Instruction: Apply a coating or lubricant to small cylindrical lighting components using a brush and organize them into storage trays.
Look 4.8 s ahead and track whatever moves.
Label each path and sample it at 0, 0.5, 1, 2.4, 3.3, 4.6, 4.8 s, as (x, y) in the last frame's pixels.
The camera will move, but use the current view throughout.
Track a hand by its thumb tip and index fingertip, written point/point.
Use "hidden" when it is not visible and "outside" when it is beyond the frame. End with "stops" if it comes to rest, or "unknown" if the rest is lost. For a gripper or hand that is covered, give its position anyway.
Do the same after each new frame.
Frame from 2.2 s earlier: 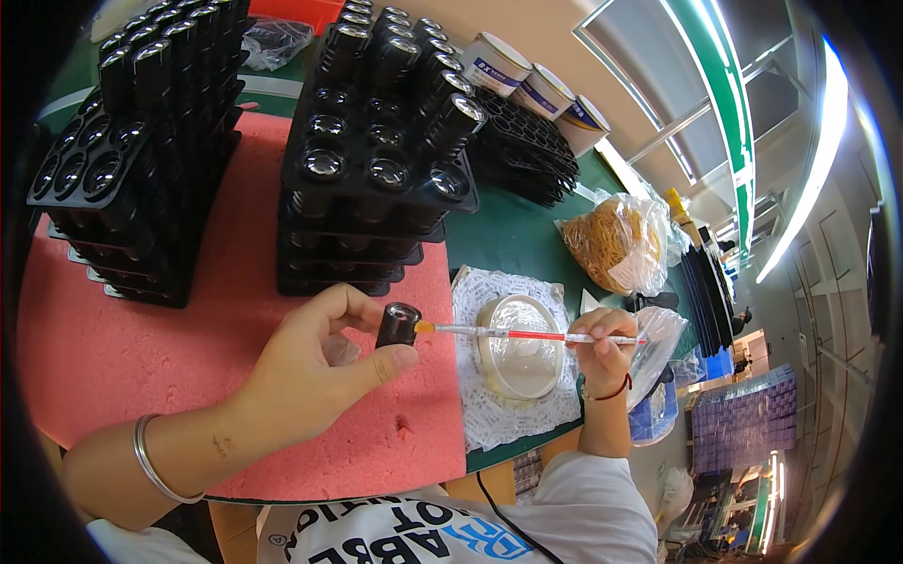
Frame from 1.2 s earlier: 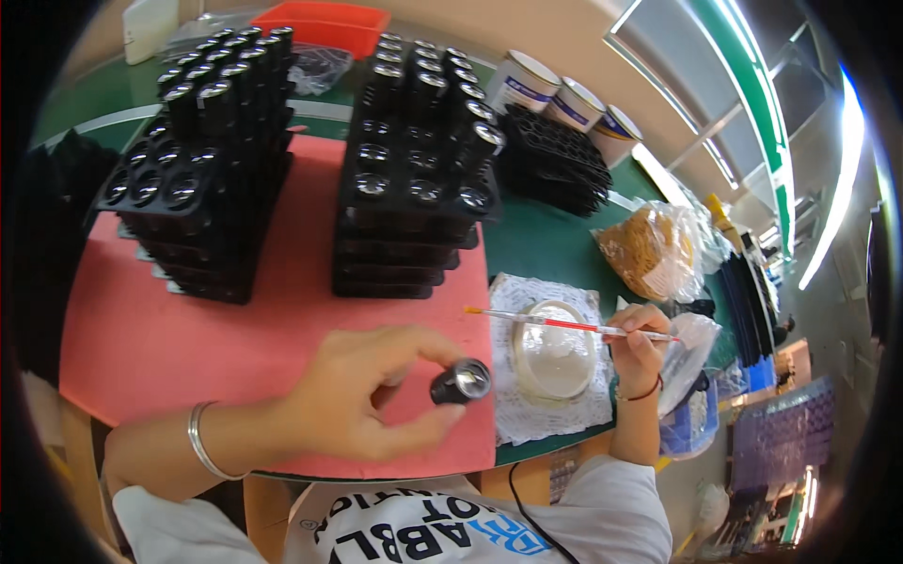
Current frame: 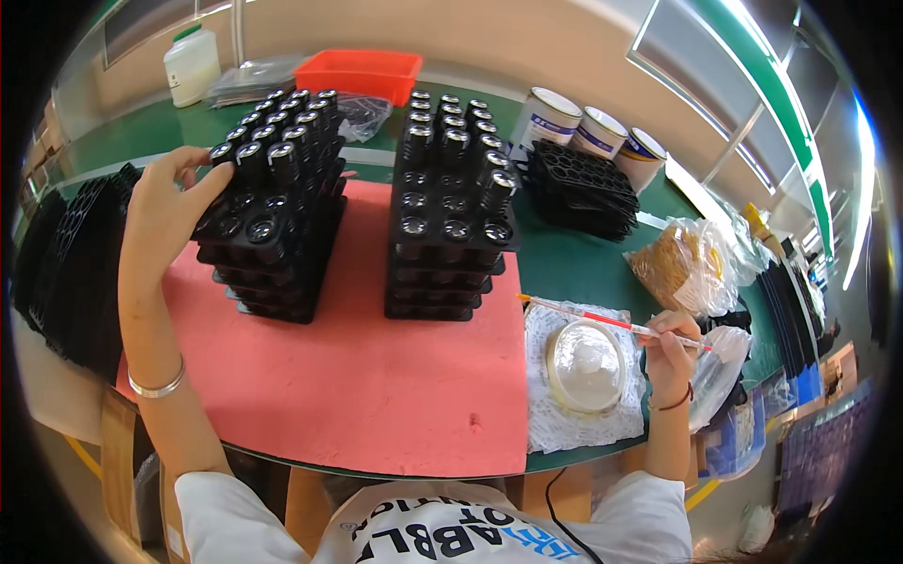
red-handled paintbrush: (614, 321) (638, 322) (701, 343) (633, 315) (594, 344) (597, 339) (595, 335)
black cylindrical lighting component: (497, 190) (497, 190) (488, 186) (478, 351) (472, 342) stops
left hand: (220, 170)/(203, 166) (459, 199)/(431, 175) (486, 192)/(455, 167) (480, 367)/(481, 353) (479, 362)/(473, 348) stops
right hand: (667, 334)/(658, 330) (705, 301)/(687, 310) (759, 305)/(722, 331) (716, 279)/(695, 300) (672, 341)/(665, 335) (668, 344)/(669, 333) (661, 341)/(664, 330)

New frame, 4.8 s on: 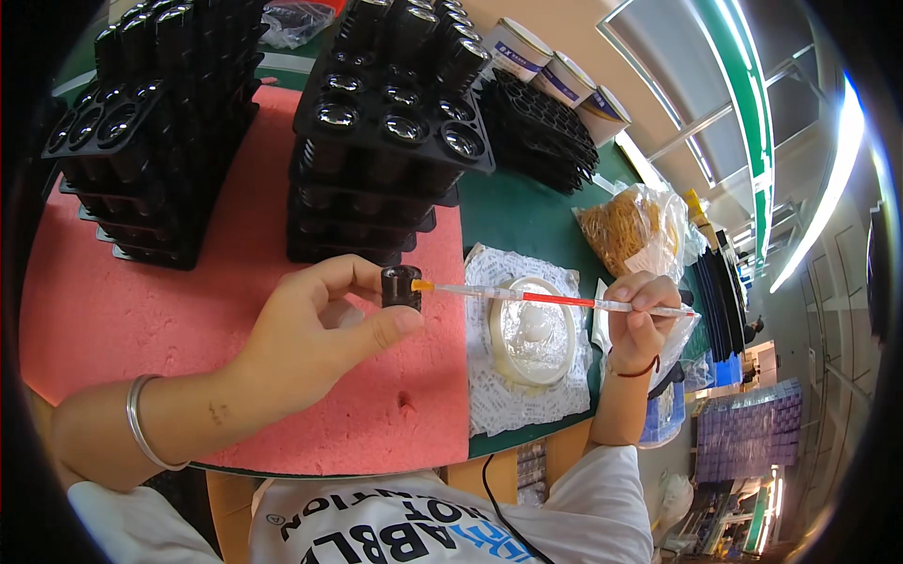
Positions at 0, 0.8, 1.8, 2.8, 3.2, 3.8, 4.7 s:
red-handled paintbrush: (553, 299) (559, 303) (560, 277) (561, 293) (564, 284) (559, 283) (584, 278)
black cylindrical lighting component: (401, 290) (402, 290) (410, 301) (407, 299) (447, 406) (146, 49) hidden
left hand: (411, 322)/(398, 304) (406, 319)/(403, 296) (405, 324)/(413, 290) (402, 323)/(417, 283) (418, 398)/(444, 353) (138, 67)/(120, 47) (367, 28)/outside
right hand: (635, 316)/(636, 303) (651, 313)/(645, 301) (640, 289)/(635, 279) (645, 296)/(641, 286) (647, 294)/(644, 283) (633, 293)/(630, 283) (642, 288)/(638, 280)

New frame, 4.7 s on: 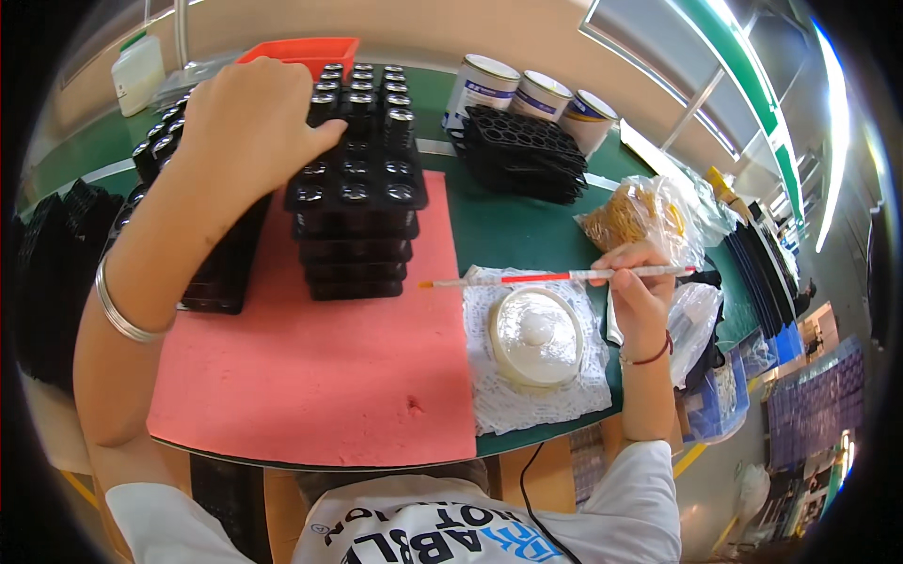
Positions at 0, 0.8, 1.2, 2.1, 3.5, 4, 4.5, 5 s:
red-handled paintbrush: (562, 276) (658, 321) (640, 323) (622, 301) (537, 303) (535, 302) (544, 290) (539, 300)
black cylindrical lighting component: (323, 109) (407, 380) (390, 374) (388, 371) (403, 322) (401, 320) (400, 316) (393, 315)
crumpled white tissue: hidden (340, 313) (345, 324) hidden (343, 337) stops
left hand: (323, 121)/(280, 103) (383, 372)/(398, 347) (387, 384)/(392, 359) (381, 379)/(390, 348) (401, 348)/(398, 328) (396, 343)/(399, 319) (394, 337)/(401, 312) (396, 339)/(388, 323)
right hand: (619, 273)/(617, 268) (722, 300)/(678, 306) (720, 311)/(676, 311) (695, 242)/(665, 267) (643, 282)/(615, 285) (636, 284)/(611, 286) (640, 278)/(618, 278) (638, 297)/(623, 282)

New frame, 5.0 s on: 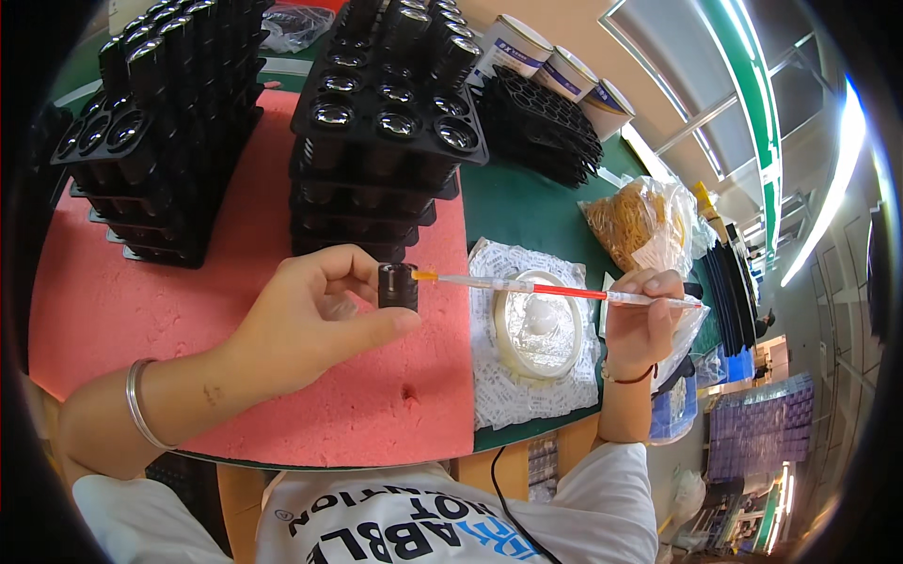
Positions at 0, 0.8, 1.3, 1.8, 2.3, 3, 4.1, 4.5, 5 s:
red-handled paintbrush: (560, 290) (554, 293) (556, 287) (559, 284) (572, 271) (569, 272) (612, 261) (643, 287) (664, 319)
black cylindrical lighting component: (398, 288) (399, 287) (399, 285) (400, 285) (415, 355) (113, 75) hidden hidden hidden
black cylindrical lighting component: (406, 32) (406, 32) (406, 32) (406, 32) (406, 32) (406, 32) (399, 27) outside (405, 325)
crumpled white tissue: (336, 306) (337, 304) (318, 295) (293, 283) (259, 266) hidden hidden hidden (336, 263)
left hand: (409, 322)/(395, 300) (409, 321)/(389, 300) (402, 315)/(397, 295) (398, 314)/(407, 285) (379, 359)/(386, 305) (109, 100)/(101, 96) (402, 38)/(349, 12) (425, 13)/outside (384, 332)/(399, 309)
right hand: (666, 307)/(649, 288) (653, 303)/(638, 291) (653, 297)/(641, 286) (654, 293)/(641, 284) (650, 282)/(641, 276) (647, 282)/(638, 276) (676, 246)/(660, 250) (701, 261)/(675, 272) (710, 309)/(678, 320)

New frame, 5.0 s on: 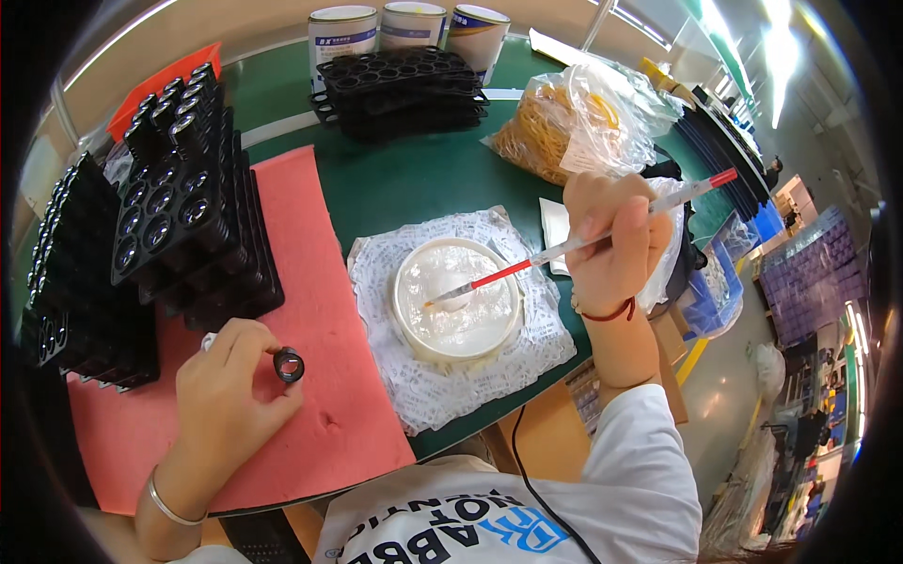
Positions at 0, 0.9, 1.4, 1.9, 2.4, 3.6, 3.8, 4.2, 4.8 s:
red-handled paintbrush: (571, 245) (453, 236) (426, 255) (424, 246) (435, 250) (434, 258) (438, 253) (450, 247) (441, 251)
black cylindrical lighting component: (288, 365) (276, 314) (276, 311) (273, 312) (267, 313) (273, 320) (278, 322) (214, 406) (30, 307)
crumpled white tissue: (209, 341) (242, 348) (243, 347) (240, 351) (235, 352) hidden hidden (127, 355) hidden
left hand: (282, 376)/(270, 355) (283, 340)/(277, 313) (281, 333)/(276, 313) (274, 335)/(274, 306) (268, 336)/(267, 314) (269, 347)/(275, 313) (273, 346)/(277, 311) (220, 419)/(164, 359) unknown
right hand: (635, 203)/(599, 235) (583, 175)/(552, 190) (548, 212)/(514, 221) (538, 200)/(508, 214) (550, 205)/(524, 207) (535, 226)/(518, 226) (542, 221)/(525, 220) (553, 204)/(533, 206) (540, 208)/(522, 211)

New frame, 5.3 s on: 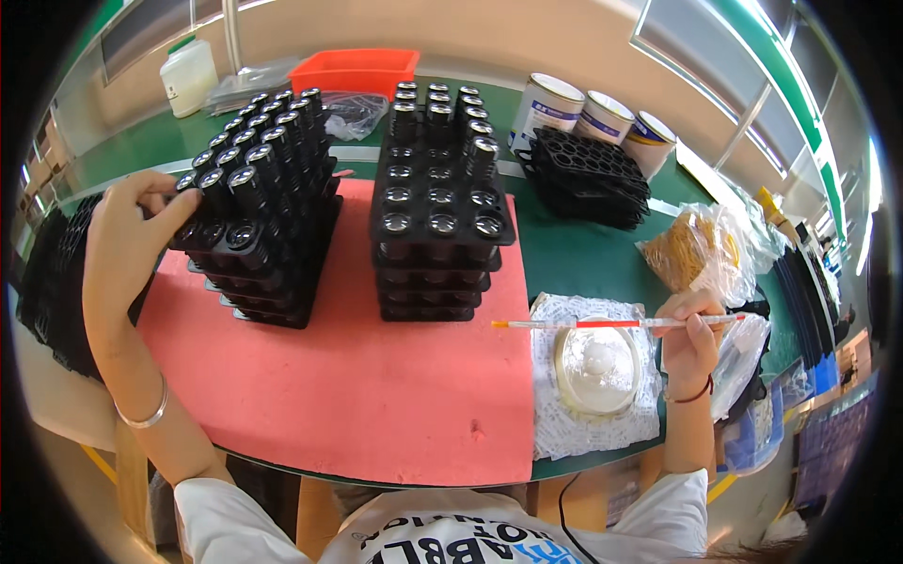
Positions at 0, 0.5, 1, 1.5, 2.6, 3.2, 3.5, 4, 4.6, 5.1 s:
red-handled paintbrush: (617, 323) (645, 311) (662, 309) (686, 334) (671, 338) (635, 302) (672, 313) (676, 357) (669, 321) (675, 319)
black cylindrical lighting component: (481, 158) (481, 158) (465, 137) (477, 224) (464, 368) (465, 358) stops
left hand: (176, 196)/(161, 196) (465, 172)/(413, 147) (466, 148)/(430, 131) (440, 255)/(468, 212) (459, 393)/(457, 362) (471, 375)/(466, 356) (471, 374)/(467, 353) (467, 376)/(463, 354) (470, 379)/(464, 354) (471, 379)/(468, 349)
right hand: (695, 317)/(679, 315) (713, 283)/(695, 290) (733, 272)/(708, 291) (755, 306)/(726, 324) (752, 280)/(727, 309) (726, 281)/(708, 299) (755, 287)/(735, 304) (750, 362)/(717, 364) (751, 281)/(730, 307) (753, 284)/(732, 304)

